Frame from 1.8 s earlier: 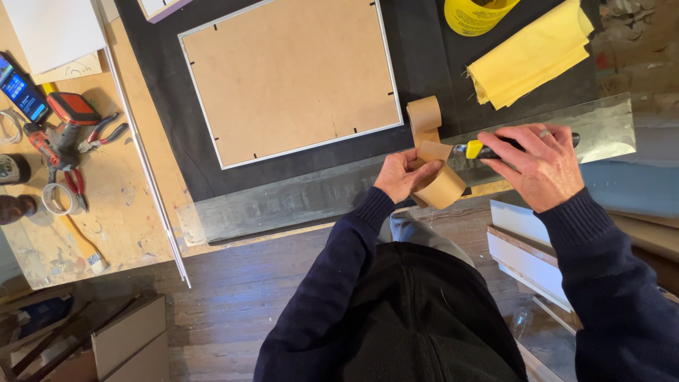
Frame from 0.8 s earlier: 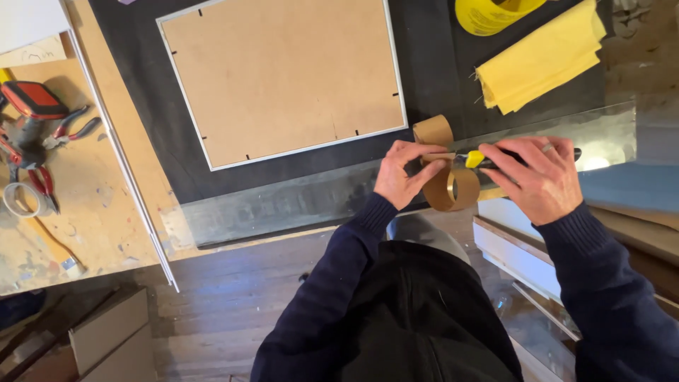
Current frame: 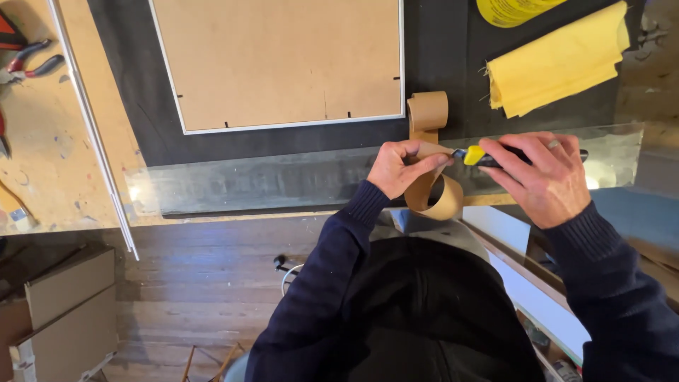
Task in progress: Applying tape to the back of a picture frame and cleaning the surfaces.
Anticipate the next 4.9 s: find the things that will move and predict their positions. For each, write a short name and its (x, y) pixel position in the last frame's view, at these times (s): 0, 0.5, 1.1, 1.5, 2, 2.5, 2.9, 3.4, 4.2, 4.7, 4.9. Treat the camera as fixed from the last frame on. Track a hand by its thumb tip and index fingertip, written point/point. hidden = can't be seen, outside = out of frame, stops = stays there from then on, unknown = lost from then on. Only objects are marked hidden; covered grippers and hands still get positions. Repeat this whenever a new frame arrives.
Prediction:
brown paper tape strip: (434, 193) (422, 192) (436, 193) (436, 194) (432, 199) (428, 198) (431, 201) (429, 202) (422, 208) (425, 184) (400, 227)
yellow and black utility knife: (507, 157) (538, 160) (518, 169) (525, 168) (527, 172) (522, 174) (514, 173) (498, 162) (512, 163) (530, 153) (502, 150)
left hand: (440, 158)/(442, 158) (429, 164)/(436, 158) (421, 168)/(432, 155) (413, 169)/(430, 155) (408, 174)/(433, 156) (407, 174)/(435, 157) (412, 177)/(439, 160) (423, 174)/(434, 159) (424, 180)/(428, 159) (398, 188)/(403, 136) (378, 237)/(385, 182)
right hand: (488, 170)/(486, 142) (520, 175)/(523, 150) (500, 184)/(496, 159) (506, 183)/(502, 161) (508, 185)/(503, 163) (506, 189)/(497, 167) (499, 188)/(488, 166) (481, 177)/(473, 153) (494, 177)/(490, 149) (513, 161)/(531, 132) (483, 163)/(489, 131)

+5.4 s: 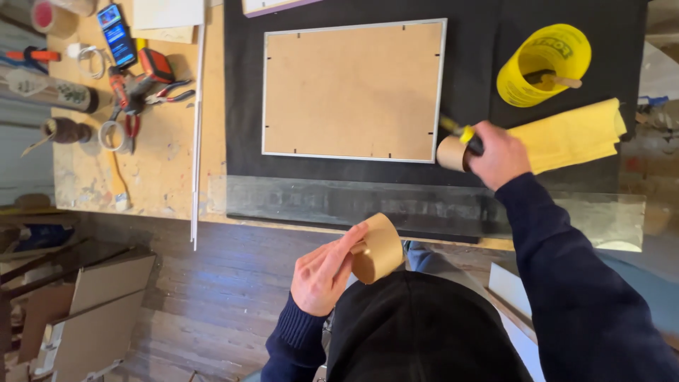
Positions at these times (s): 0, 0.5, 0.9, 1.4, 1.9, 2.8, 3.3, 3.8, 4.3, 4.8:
brown paper tape strip: (377, 247) (379, 258) (401, 268) (378, 305) (278, 347) (267, 289) (261, 284) (277, 262) (264, 293) (308, 240)
roll of brown paper tape: (453, 154) (458, 117) stops
yellow and black utility knife: (474, 143) (510, 142) (508, 140) (528, 138) stops
left hand: (349, 256)/(356, 223) (350, 259)/(358, 237) (375, 254)/(381, 242) (344, 242)/(345, 225) (259, 291)/(256, 278) (222, 205)/(218, 196) (190, 198)/(185, 189) (223, 298)/(215, 285) (252, 269)/(245, 264) (231, 190)/(227, 179)
right hand: (462, 151)/(472, 136) (495, 150)/(510, 125) (497, 153)/(511, 125) (376, 258)/(366, 240) (301, 292)/(292, 282) (320, 368)/(324, 364) outside (320, 247)/(326, 239) (302, 284)/(307, 279) (408, 305)/(409, 286)

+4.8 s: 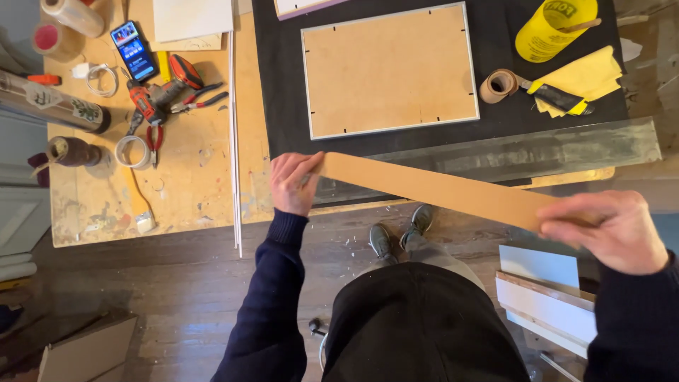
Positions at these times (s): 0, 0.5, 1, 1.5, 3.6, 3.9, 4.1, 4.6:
brown paper tape strip: (435, 190) (409, 167) (426, 156) (426, 156) (426, 156) (426, 156) (426, 156) (419, 166)
yellow plastic tub: (556, 27) (556, 27) (556, 27) (559, 34) (547, 44) (546, 57) (546, 57) hidden
foam brush with wooden handle: (578, 27) (578, 27) (578, 27) (579, 0) hidden (563, 132) (459, 153) (402, 165)
left hand: (322, 170)/(323, 156) (330, 174)/(330, 168) (471, 99)/(444, 58) (556, 53)/outside (568, 41)/outside (426, 177)/(429, 163) (370, 195)/(364, 178) (368, 197)/(350, 179)
right hand: (549, 227)/(542, 212) (484, 163)/(488, 154) (621, 43)/(633, 36) (584, 1)/outside unknown

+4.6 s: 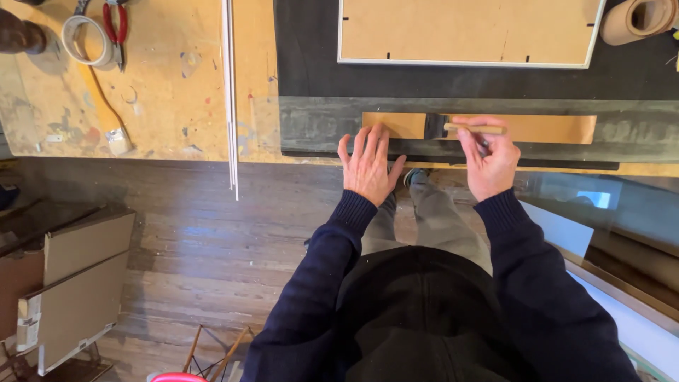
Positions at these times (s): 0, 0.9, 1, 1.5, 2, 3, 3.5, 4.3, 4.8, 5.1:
brown paper tape strip: (477, 127) (481, 131) (481, 130) (483, 129) (484, 128) (484, 132) (483, 133) (436, 136) (454, 134) (445, 131)
foam brush with wooden handle: (460, 127) (553, 131) (570, 131) (663, 132) (442, 127) (658, 139) (638, 139) (410, 150) (347, 159) (312, 163)
left hand: (402, 158)/(384, 131) (392, 150)/(393, 131) (393, 150)/(394, 132) (393, 150)/(394, 132) (389, 150)/(389, 130) (403, 145)/(396, 136) (405, 145)/(397, 135) (499, 173)/(464, 140) (495, 168)/(455, 140) (495, 165)/(460, 145)
right hand: (462, 129)/(471, 122) (551, 133)/(558, 127) (569, 134)/(577, 129) (657, 141)/(673, 136) (444, 129)/(453, 119) (650, 146)/(666, 142) (632, 146)/(647, 141) (426, 151)/(427, 137) (361, 158)/(362, 146) (328, 161)/(326, 151)

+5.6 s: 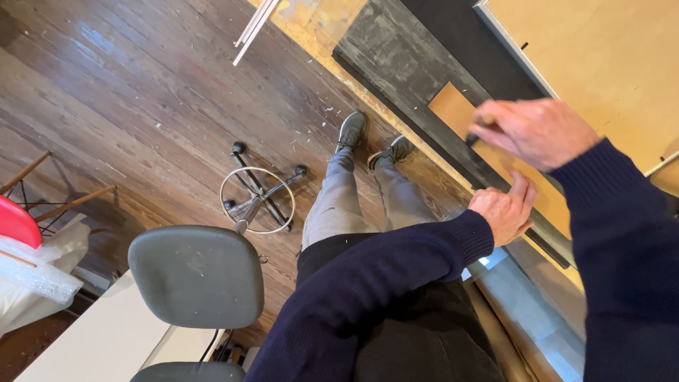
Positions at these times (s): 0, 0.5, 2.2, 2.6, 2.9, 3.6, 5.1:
brown paper tape strip: (511, 166) (509, 159) (552, 192) (550, 193) (553, 196) (564, 204) (571, 110)
foam brush with wooden handle: (480, 128) (481, 114) outside outside outside hidden hidden
left hand: (529, 221)/(522, 176) (526, 216)/(519, 172) (539, 211)/(563, 184) (546, 211)/(564, 183) (544, 207)/(560, 179) (466, 130)/(504, 93) outside
right hand: (480, 135)/(488, 123) (475, 120)/(485, 112) (592, 273)/(642, 259) (556, 256)/(593, 252) (589, 273)/(622, 271) (627, 299)/(655, 296) (627, 198)/(623, 198)

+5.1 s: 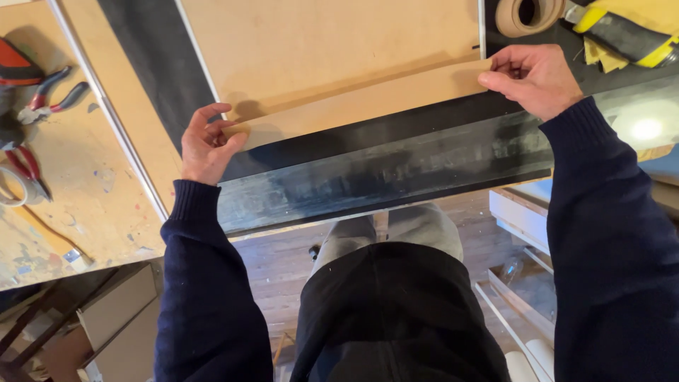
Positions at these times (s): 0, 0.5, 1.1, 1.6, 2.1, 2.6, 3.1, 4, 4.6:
brown paper tape strip: (359, 104) (358, 106) (359, 105) (359, 107) (358, 107) (360, 113) (360, 113) (339, 121) (362, 113)
left hand: (243, 138)/(228, 110) (239, 137)/(225, 108) (240, 137)/(224, 108) (239, 137)/(224, 108) (237, 140)/(222, 111) (233, 146)/(220, 118) (232, 148)/(219, 119) stops
right hand: (484, 78)/(486, 77) (477, 80)/(481, 79) (474, 83)/(479, 79) (474, 88)/(478, 76) (474, 88)/(481, 74) (473, 92)/(497, 60) (471, 95)/(496, 63) (491, 95)/(514, 76) (480, 92)/(508, 74)

